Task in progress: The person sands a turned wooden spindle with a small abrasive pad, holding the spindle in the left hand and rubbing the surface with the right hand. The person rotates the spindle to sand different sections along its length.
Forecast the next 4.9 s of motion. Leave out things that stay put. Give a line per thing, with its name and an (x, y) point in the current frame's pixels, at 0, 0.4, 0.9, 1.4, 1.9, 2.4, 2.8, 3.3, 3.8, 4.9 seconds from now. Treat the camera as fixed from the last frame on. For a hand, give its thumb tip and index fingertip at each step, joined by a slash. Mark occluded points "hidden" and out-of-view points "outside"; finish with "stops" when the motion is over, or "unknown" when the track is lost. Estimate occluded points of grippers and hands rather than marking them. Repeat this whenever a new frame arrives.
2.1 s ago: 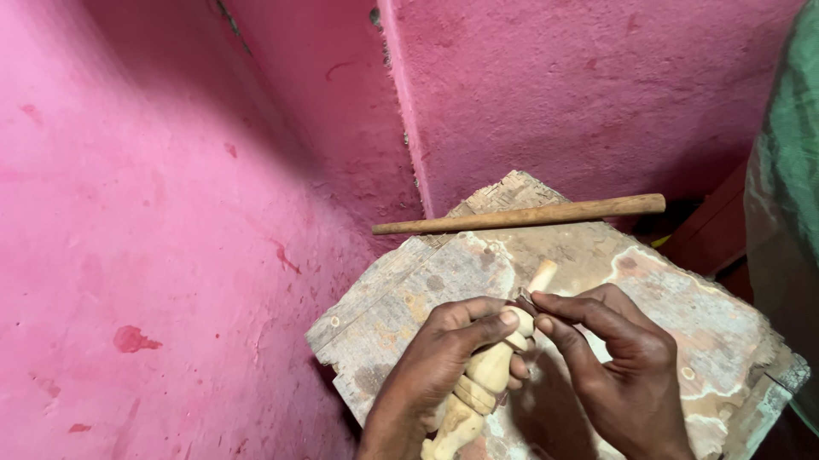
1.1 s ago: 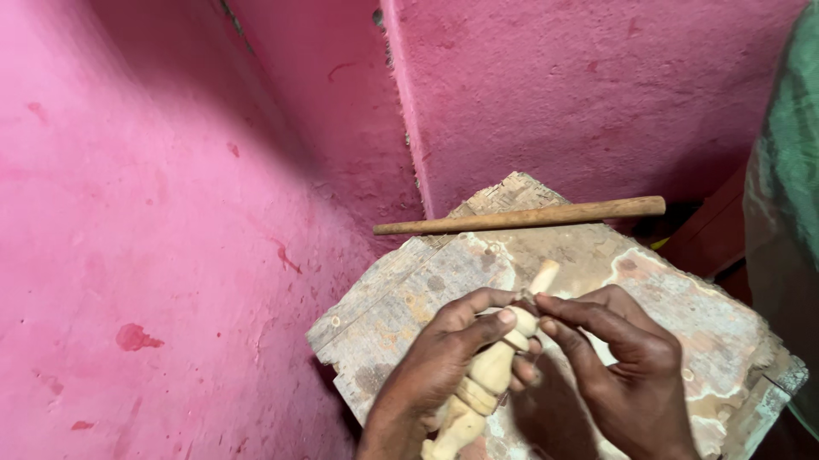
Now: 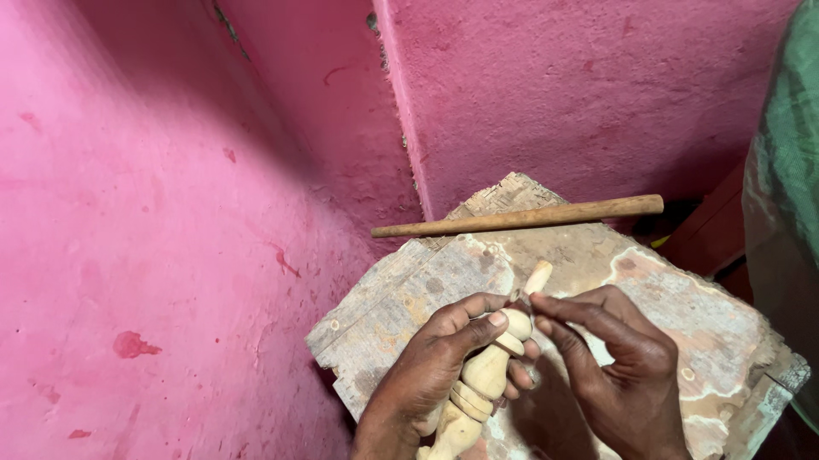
pale turned wooden spindle: (485, 372) (487, 375) (492, 381) (488, 383) (489, 393) (472, 380) (490, 396) (471, 380) (470, 379) (478, 380)
small folded brown abrasive pad: (521, 300) (531, 294) (542, 284) (516, 311) (507, 317) (514, 316) (502, 323) (508, 323) (513, 315) (518, 308)
left hand: (505, 318)/(530, 311) (503, 320)/(526, 320) (520, 338)/(535, 316) (524, 344)/(527, 324) (520, 353)/(522, 325) (520, 344)/(523, 323) (520, 344)/(521, 326) (511, 343)/(510, 315) (511, 339)/(502, 318) (516, 356)/(507, 315)
right hand: (551, 331)/(544, 304) (551, 317)/(545, 296) (561, 312)/(556, 285) (537, 337)/(528, 311) (533, 336)/(523, 307) (538, 339)/(526, 315) (529, 340)/(518, 311) (531, 345)/(520, 319) (530, 336)/(526, 319) (541, 331)/(530, 308)

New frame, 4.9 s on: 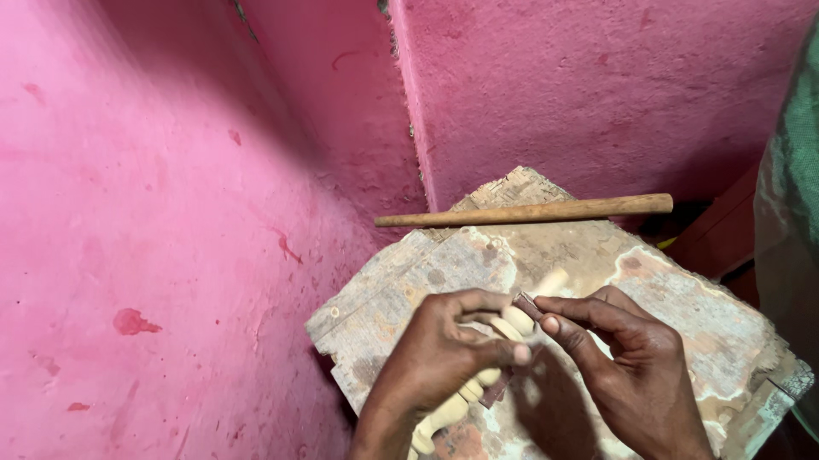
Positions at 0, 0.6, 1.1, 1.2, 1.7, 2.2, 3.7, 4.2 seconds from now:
pale turned wooden spindle: (485, 376) (500, 384) (506, 386) (499, 374) (489, 376) (489, 365) (506, 379) (505, 381)
small folded brown abrasive pad: (527, 305) (532, 306) (535, 306) (535, 302) (535, 310) (538, 306) (567, 295) (575, 287)
left hand: (523, 354)/(516, 312) (533, 361)/(518, 319) (534, 346)/(526, 315) (530, 346)/(526, 314) (519, 343)/(521, 319) (532, 340)/(527, 312) (537, 352)/(531, 319) (538, 347)/(538, 317)
right hand: (550, 329)/(540, 306) (552, 329)/(545, 307) (556, 326)/(548, 304) (556, 325)/(548, 305) (555, 330)/(547, 309) (558, 329)/(550, 307) (583, 317)/(578, 295) (591, 307)/(589, 284)

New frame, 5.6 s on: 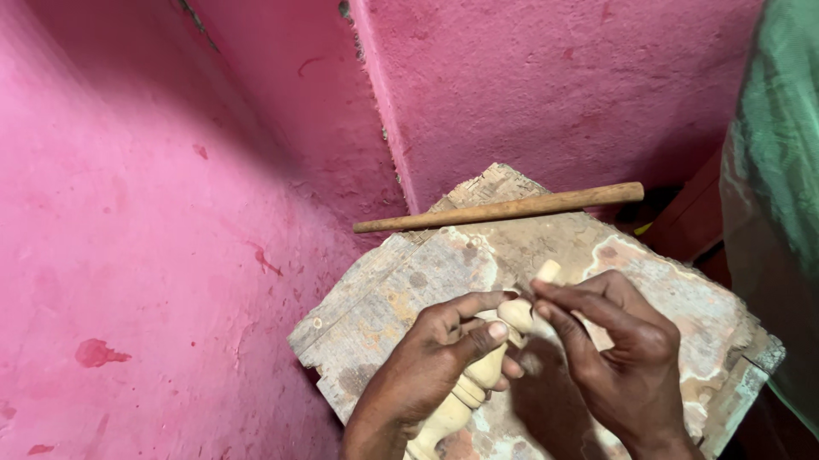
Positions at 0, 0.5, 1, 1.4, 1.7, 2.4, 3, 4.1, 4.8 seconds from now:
small folded brown abrasive pad: (527, 291) (536, 290) (540, 287) (556, 274) (556, 277) (541, 290) (528, 298) (539, 284) (561, 274)
left hand: (509, 329)/(525, 305) (501, 326)/(516, 305) (503, 323)/(520, 305) (507, 323)/(524, 304) (505, 326)/(522, 307) (510, 329)/(520, 304) (503, 321)/(526, 311) (518, 333)/(534, 321) (518, 335)/(537, 326)
right hand: (550, 317)/(547, 287) (552, 309)/(547, 288) (556, 307)/(555, 281) (569, 294)/(571, 269) (563, 303)/(564, 280) (558, 305)/(559, 289) (549, 320)/(548, 292) (558, 306)/(558, 284) (577, 293)/(578, 272)

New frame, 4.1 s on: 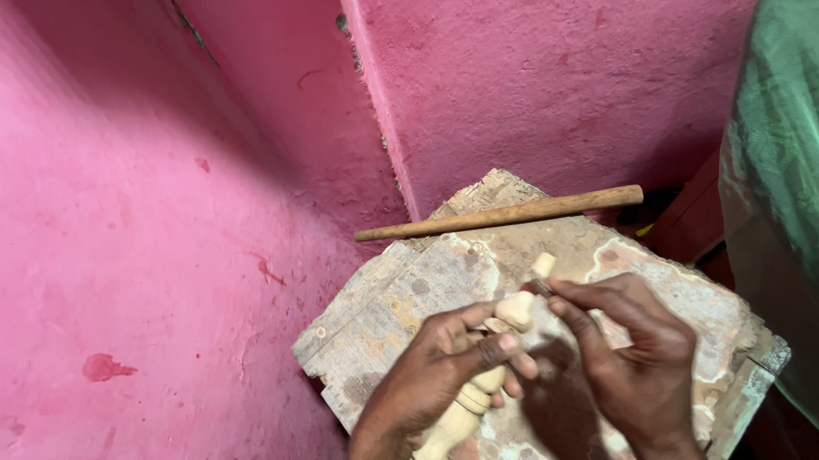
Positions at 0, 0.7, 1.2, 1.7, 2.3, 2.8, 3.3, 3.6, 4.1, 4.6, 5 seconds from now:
small folded brown abrasive pad: (540, 286) (562, 276) (533, 296) (560, 273) (527, 296) (551, 279) (525, 301) (525, 300) (553, 280) (520, 304) (539, 286)
left hand: (520, 336)/(535, 323) (520, 338)/(539, 328) (514, 335)/(533, 326) (526, 337)/(531, 320) (522, 328)/(523, 310) (515, 335)/(528, 319) (518, 331)/(531, 321) (511, 330)/(528, 320) (513, 334)/(528, 325) stops
right hand: (560, 308)/(559, 286) (578, 294)/(578, 274) (550, 318)/(548, 292) (571, 298)/(572, 267) (549, 320)/(544, 295) (566, 300)/(565, 276) (547, 321)/(541, 297) (546, 322)/(542, 299) (570, 298)/(569, 280) (539, 323)/(535, 302) (555, 308)/(553, 284)

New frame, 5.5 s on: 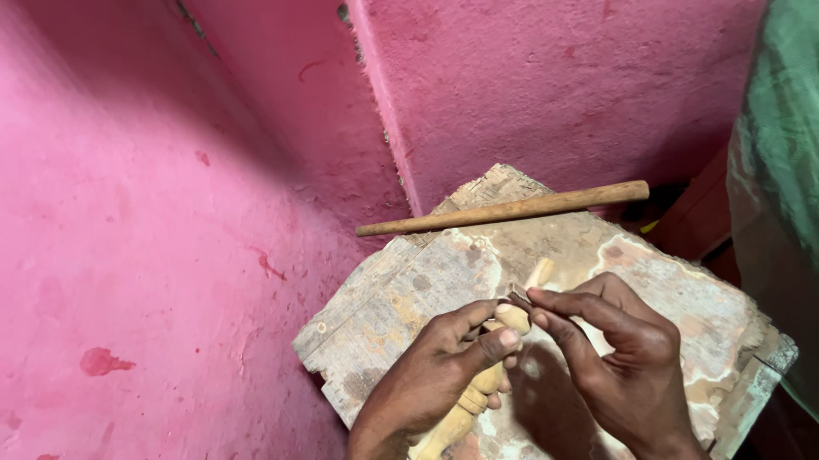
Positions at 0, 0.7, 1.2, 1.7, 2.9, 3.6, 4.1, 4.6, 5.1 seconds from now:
small folded brown abrasive pad: (521, 299) (538, 287) (529, 297) (551, 276) (526, 292) (545, 279) (524, 301) (554, 275) (518, 301)
left hand: (518, 333)/(528, 320) (514, 328)/(511, 324) (511, 328)/(513, 333) (511, 327)/(517, 340) (516, 332)/(522, 342) (512, 327)/(524, 325) (523, 336)/(524, 314) (515, 331)/(523, 309) (516, 331)/(514, 329)
right hand: (545, 322)/(540, 298) (558, 308)/(556, 293) (545, 319)/(539, 303) (568, 296)/(567, 276) (550, 310)/(545, 299) (563, 296)/(562, 285) (541, 322)/(537, 300) (568, 296)/(567, 277) (539, 322)/(534, 298)

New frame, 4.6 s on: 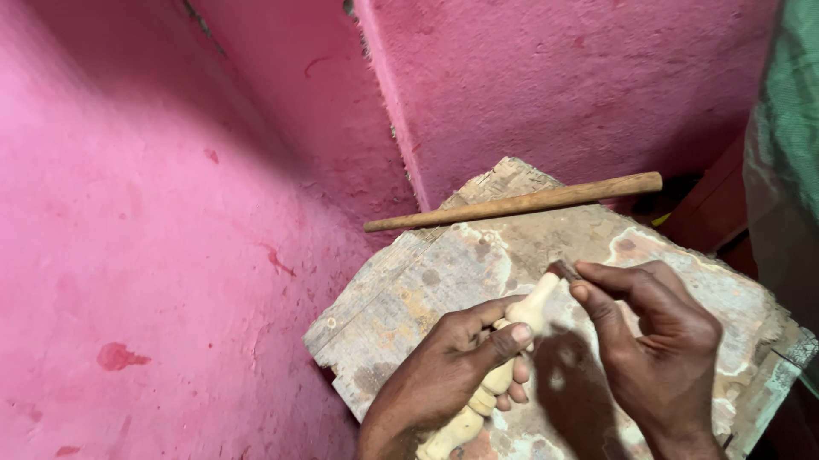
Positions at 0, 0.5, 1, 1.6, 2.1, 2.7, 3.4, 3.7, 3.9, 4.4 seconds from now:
small folded brown abrasive pad: (566, 272) (529, 298) (554, 276) (564, 274) (528, 301) (533, 297) (525, 301) (532, 302) (563, 281) (547, 302)
left hand: (526, 328)/(534, 307) (527, 329)/(525, 327) (520, 324)/(526, 327) (515, 317)/(536, 325) (528, 325)/(536, 325) (528, 331)/(529, 330) (538, 341)/(524, 310) (539, 334)/(540, 310) (536, 333)/(538, 312) (529, 326)/(536, 319)
right hand: (579, 294)/(579, 275) (550, 319)/(545, 295) (568, 298)/(568, 276) (577, 296)/(576, 279) (547, 323)/(543, 300) (553, 318)/(545, 302) (552, 324)/(544, 300) (552, 322)/(546, 294) (584, 301)/(583, 279) (565, 322)/(561, 306)

